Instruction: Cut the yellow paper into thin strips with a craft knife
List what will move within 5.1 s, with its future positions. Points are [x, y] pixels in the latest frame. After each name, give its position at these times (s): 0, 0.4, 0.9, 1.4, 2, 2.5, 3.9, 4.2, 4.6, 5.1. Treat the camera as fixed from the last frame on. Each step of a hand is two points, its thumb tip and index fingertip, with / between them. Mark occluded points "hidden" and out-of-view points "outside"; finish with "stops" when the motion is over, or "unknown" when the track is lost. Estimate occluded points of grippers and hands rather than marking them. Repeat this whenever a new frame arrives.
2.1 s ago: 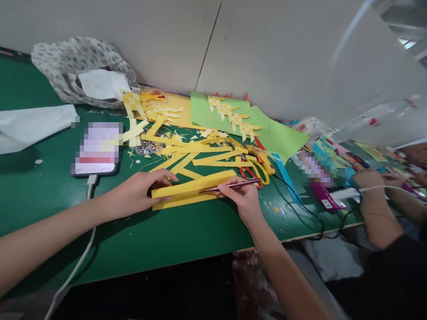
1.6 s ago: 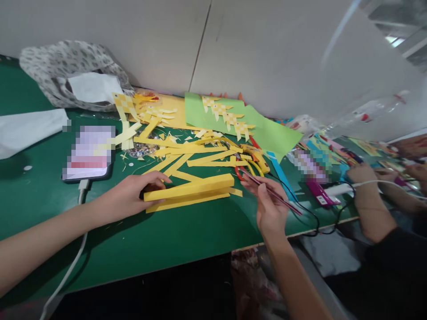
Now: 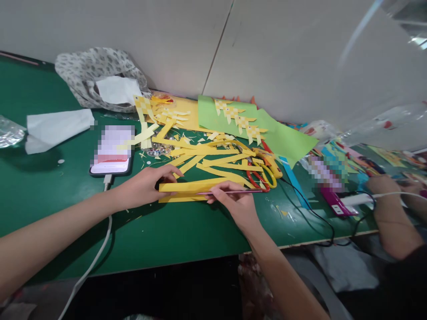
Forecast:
purple craft knife: [232, 192] [222, 187] [222, 190] [231, 189] [240, 189] [245, 190] [260, 189] [269, 189] [280, 191] [250, 196]
right hand: [211, 189]/[211, 191] [202, 184]/[212, 190] [201, 187]/[211, 193] [210, 187]/[219, 192] [219, 186]/[229, 191] [224, 186]/[233, 191] [242, 185]/[249, 191] [248, 186]/[256, 190] [261, 187]/[268, 191] [229, 191]/[236, 197]

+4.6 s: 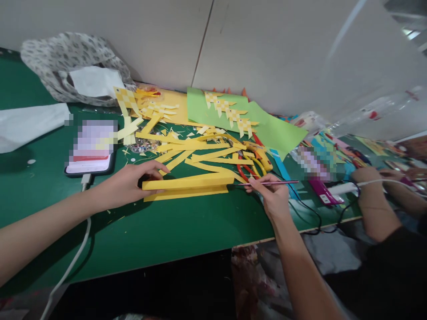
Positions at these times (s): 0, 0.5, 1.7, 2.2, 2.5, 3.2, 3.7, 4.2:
purple craft knife: [269, 183] [237, 190] [256, 183] [267, 182] [268, 190] [235, 185] [251, 185] [229, 186]
right hand: [250, 180]/[258, 184] [216, 186]/[223, 191] [237, 181]/[243, 185] [250, 180]/[256, 183] [244, 184]/[248, 189] [217, 183]/[225, 188] [232, 182]/[238, 187] [215, 184]/[221, 188]

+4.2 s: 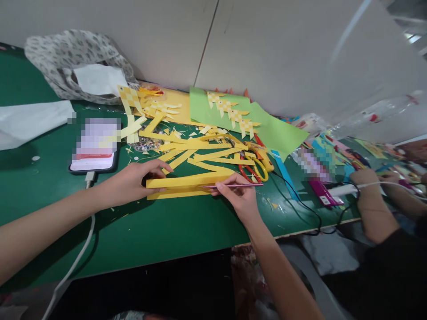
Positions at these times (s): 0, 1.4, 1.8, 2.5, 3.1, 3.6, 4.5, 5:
folded yellow paper: [190, 185] [188, 176] [188, 160] [195, 156] [194, 187] [192, 179] [196, 179] [198, 182]
purple craft knife: [232, 186] [186, 216] [195, 228] [235, 186] [211, 201] [210, 198] [197, 204] [212, 207]
thin yellow paper strip: hidden [181, 188] [192, 194] hidden hidden hidden hidden hidden
left hand: [166, 189]/[170, 173] [165, 182]/[169, 172] [164, 174]/[161, 165] [171, 176]/[168, 165] [172, 182]/[177, 174] [172, 195]/[177, 170] [167, 184]/[174, 154] [159, 185]/[173, 172]
right hand: [217, 184]/[224, 188] [178, 217]/[173, 215] [184, 227]/[182, 227] [210, 173]/[224, 171] [194, 191]/[195, 198] [199, 191]/[196, 198] [195, 198]/[187, 199] [199, 204]/[191, 197]

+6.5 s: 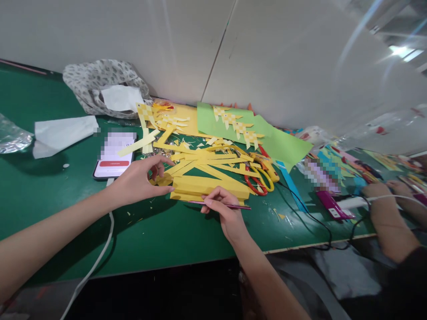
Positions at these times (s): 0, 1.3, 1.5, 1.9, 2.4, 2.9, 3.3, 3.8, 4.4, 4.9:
purple craft knife: [218, 204] [222, 204] [215, 206] [210, 205] [213, 204] [232, 203] [247, 202] [216, 207] [213, 205] [224, 207]
left hand: [170, 184]/[171, 167] [169, 194]/[168, 187] [169, 196]/[170, 189] [169, 198]/[170, 192] stops
right hand: [205, 199]/[208, 204] [206, 198]/[210, 202] [198, 200]/[204, 203] [193, 201]/[198, 205] [197, 200]/[202, 203] [217, 199]/[222, 202] [231, 199]/[236, 202] [201, 203]/[206, 205] [198, 202]/[204, 205] [206, 203]/[212, 206]

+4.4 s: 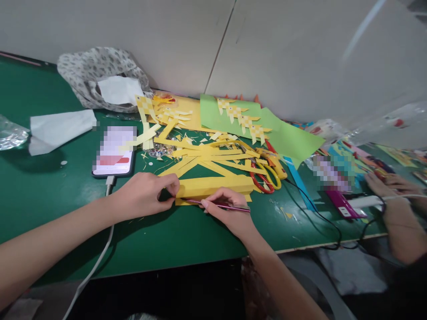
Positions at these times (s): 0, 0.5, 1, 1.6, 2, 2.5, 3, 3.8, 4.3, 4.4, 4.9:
purple craft knife: [218, 205] [229, 208] [213, 207] [230, 208] [214, 210] [216, 209] [213, 209] [218, 209] [226, 209] [225, 209] [223, 209]
right hand: [201, 202]/[208, 205] [210, 203]/[216, 206] [198, 205]/[202, 208] [213, 203]/[218, 206] [199, 208]/[202, 209] [200, 204]/[205, 208] [199, 205]/[203, 208] [202, 203]/[208, 208] [209, 201]/[217, 206] stops

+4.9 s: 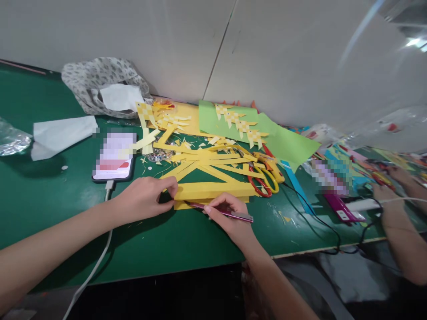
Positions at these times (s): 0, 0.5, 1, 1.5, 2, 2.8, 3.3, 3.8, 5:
folded yellow paper: [213, 194] [212, 192] [212, 184] [205, 183] [198, 178] [213, 175] [211, 179] [204, 184] [207, 189]
purple craft knife: [220, 212] [263, 211] [236, 212] [208, 197] [215, 190] [220, 206] [270, 198] [291, 203] [227, 207]
left hand: [171, 199]/[171, 197] [173, 200]/[170, 195] [179, 188]/[170, 184] [182, 194]/[181, 166] [181, 181]/[178, 165] [187, 193]/[184, 182] [188, 192]/[179, 187] [181, 189]/[181, 183] [176, 195]/[184, 185]
right hand: [206, 206]/[212, 211] [247, 201]/[250, 204] [214, 205]/[212, 201] [197, 189]/[195, 193] [200, 182]/[206, 183] [196, 188]/[216, 180] [245, 175]/[262, 181] [283, 178]/[280, 174] [203, 206]/[206, 205]

